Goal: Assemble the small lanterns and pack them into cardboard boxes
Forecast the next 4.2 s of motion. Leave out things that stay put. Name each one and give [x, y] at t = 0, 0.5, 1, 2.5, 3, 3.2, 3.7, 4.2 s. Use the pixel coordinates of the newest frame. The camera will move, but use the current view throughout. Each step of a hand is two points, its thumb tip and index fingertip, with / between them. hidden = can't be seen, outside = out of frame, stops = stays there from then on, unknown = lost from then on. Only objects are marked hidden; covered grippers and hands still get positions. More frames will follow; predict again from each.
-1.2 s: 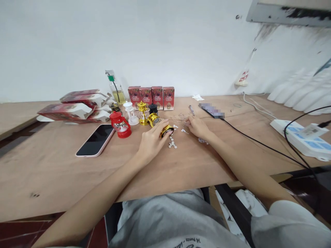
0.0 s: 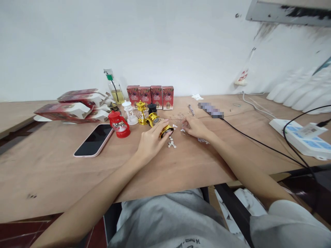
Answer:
large gold lantern: [160, 125] [160, 125] [160, 125] [161, 120] [163, 122] [162, 119] [161, 119] [163, 122]
small clear plastic battery cover: hidden hidden [186, 121] [182, 119] [180, 121] [174, 125] [173, 126] [170, 131]
left hand: [170, 132]/[170, 124] [170, 132]/[170, 124] [170, 133]/[171, 124] [169, 131]/[170, 122] [176, 136]/[170, 124] [175, 136]/[171, 123] [173, 133]/[169, 122] [176, 136]/[169, 123]
right hand: [184, 128]/[183, 124] [182, 131]/[185, 133] [188, 123]/[187, 124] [183, 116]/[183, 118] [180, 118]/[181, 122] [173, 124]/[176, 128] [172, 124]/[176, 127] [169, 128]/[170, 129]

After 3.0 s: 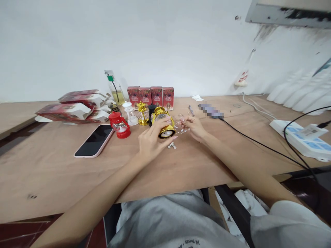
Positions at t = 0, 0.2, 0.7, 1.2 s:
small clear plastic battery cover: [180, 122] [174, 125] [173, 126] [171, 132]
right hand: [181, 119]/[181, 123] [173, 125]/[176, 129] [172, 124]/[176, 128] [169, 129]/[171, 130]

